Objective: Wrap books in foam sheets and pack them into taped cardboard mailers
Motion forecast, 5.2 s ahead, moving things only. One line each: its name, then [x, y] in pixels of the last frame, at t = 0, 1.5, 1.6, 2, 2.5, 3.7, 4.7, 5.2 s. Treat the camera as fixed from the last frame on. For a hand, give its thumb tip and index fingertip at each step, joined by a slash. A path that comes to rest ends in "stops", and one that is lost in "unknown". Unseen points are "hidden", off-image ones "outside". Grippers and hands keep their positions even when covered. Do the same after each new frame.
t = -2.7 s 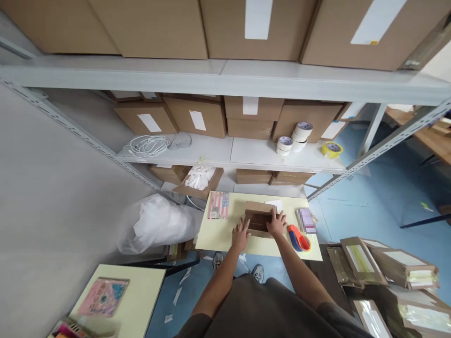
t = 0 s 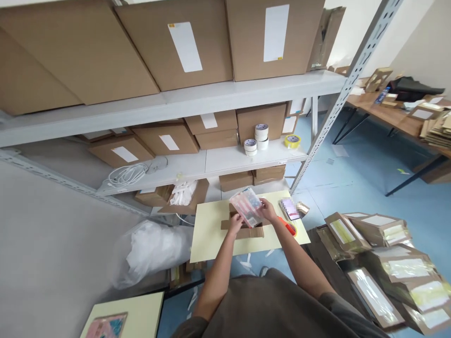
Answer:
small brown cardboard box: [245, 226] [244, 223] [245, 223] [246, 221] [241, 218] [242, 222] [241, 225] [234, 221]
pink striped book: [248, 207] [241, 221] [244, 218] [244, 218] [244, 218] hidden hidden hidden
orange and blue tape dispenser: [288, 226] [288, 226] [288, 226] [288, 226] [288, 226] [288, 226] [284, 225] [257, 216]
right hand: [260, 209]/[255, 201] [256, 216]/[254, 211] [263, 214]/[262, 207] [264, 224]/[265, 215] [253, 227]/[253, 221] [256, 223]/[259, 216] [277, 234]/[279, 227] [256, 222]/[257, 218]

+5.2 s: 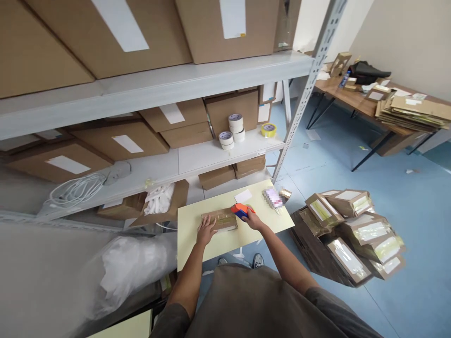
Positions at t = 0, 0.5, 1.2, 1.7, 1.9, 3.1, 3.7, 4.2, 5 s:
small brown cardboard box: [220, 221] [216, 224] [218, 223] [218, 223] [218, 223] [218, 223] [226, 223] [235, 221] [208, 222]
orange and blue tape dispenser: [242, 211] [217, 220] [216, 224] [217, 221] [215, 219] [222, 218] [230, 218] [257, 216] [205, 220]
left hand: [216, 230]/[216, 220] [211, 224]/[212, 216] [215, 216]/[218, 217] [211, 212]/[215, 215] [210, 212]/[214, 214] unknown
right hand: [242, 218]/[242, 213] [219, 224]/[221, 220] [220, 231]/[224, 225] [220, 223]/[226, 222] [219, 220]/[226, 220] [226, 220]/[233, 217] [233, 219]/[240, 219] [258, 217]/[267, 216] [210, 219]/[220, 220]

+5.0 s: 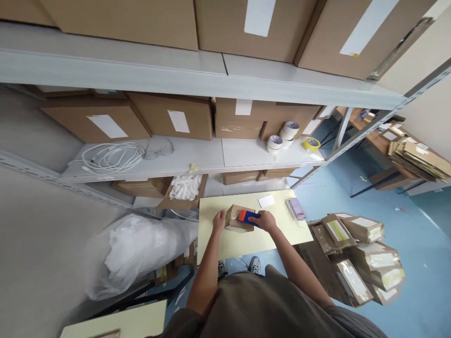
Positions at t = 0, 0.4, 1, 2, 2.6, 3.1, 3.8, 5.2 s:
small brown cardboard box: [239, 219] [237, 220] [257, 221] [235, 223] [257, 224] [248, 220] [237, 222] [246, 218]
orange and blue tape dispenser: [249, 218] [240, 214] [279, 222] [233, 222] [284, 228] [272, 223] [241, 219] [287, 221]
left hand: [225, 210]/[226, 211] [230, 208]/[232, 211] [249, 212]/[250, 213] [221, 219]/[225, 218] [243, 220]/[244, 220] [231, 216]/[231, 219] [230, 212]/[231, 214] [238, 210]/[238, 213]
right hand: [250, 218]/[257, 220] [241, 215]/[248, 214] [282, 223]/[288, 224] [236, 223]/[241, 218] [287, 230]/[292, 230] [275, 225]/[280, 226] [244, 221]/[249, 216] [274, 220]/[272, 222]

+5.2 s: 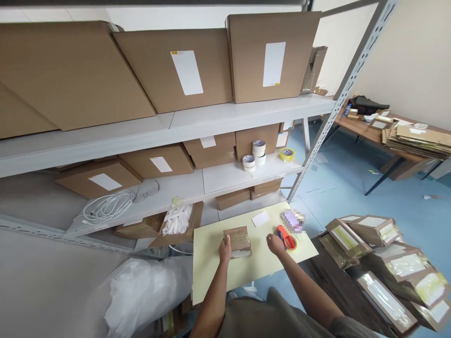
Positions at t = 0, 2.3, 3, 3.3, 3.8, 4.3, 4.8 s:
small brown cardboard box: [237, 242] [236, 225] stops
white adhesive label: [260, 219] [259, 219] [261, 219] [262, 216] [273, 214] [278, 214] [260, 221]
left hand: [227, 235]/[231, 239] [256, 220]/[255, 219] [256, 219]/[256, 220] [258, 218]/[256, 210] [269, 213]/[266, 212] [273, 207]/[270, 204] [261, 223]/[257, 224]
right hand: [267, 239]/[266, 242] [261, 228]/[261, 224] [267, 215]/[267, 215] [267, 212]/[270, 215] [282, 206]/[284, 211] [287, 208]/[286, 210] [263, 212]/[261, 208]

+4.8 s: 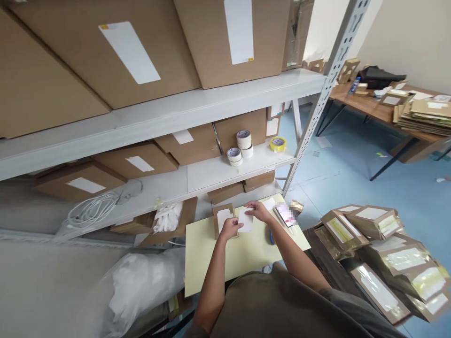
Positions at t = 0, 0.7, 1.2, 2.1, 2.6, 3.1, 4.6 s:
white adhesive label: [245, 220] [227, 212] [239, 220] [211, 226] [155, 249] [139, 255] [225, 225]
white label backing paper: hidden hidden hidden [227, 222] [181, 228] hidden hidden
left hand: [245, 223]/[242, 222] [230, 216]/[230, 213] [242, 218]/[242, 216] [198, 227]/[203, 228] [150, 254]/[158, 252] [137, 261]/[146, 259] [219, 238]/[216, 237]
right hand: [247, 211]/[245, 206] [243, 216]/[242, 219] [244, 218]/[243, 221] [234, 218]/[240, 220] [178, 231]/[185, 229] unknown

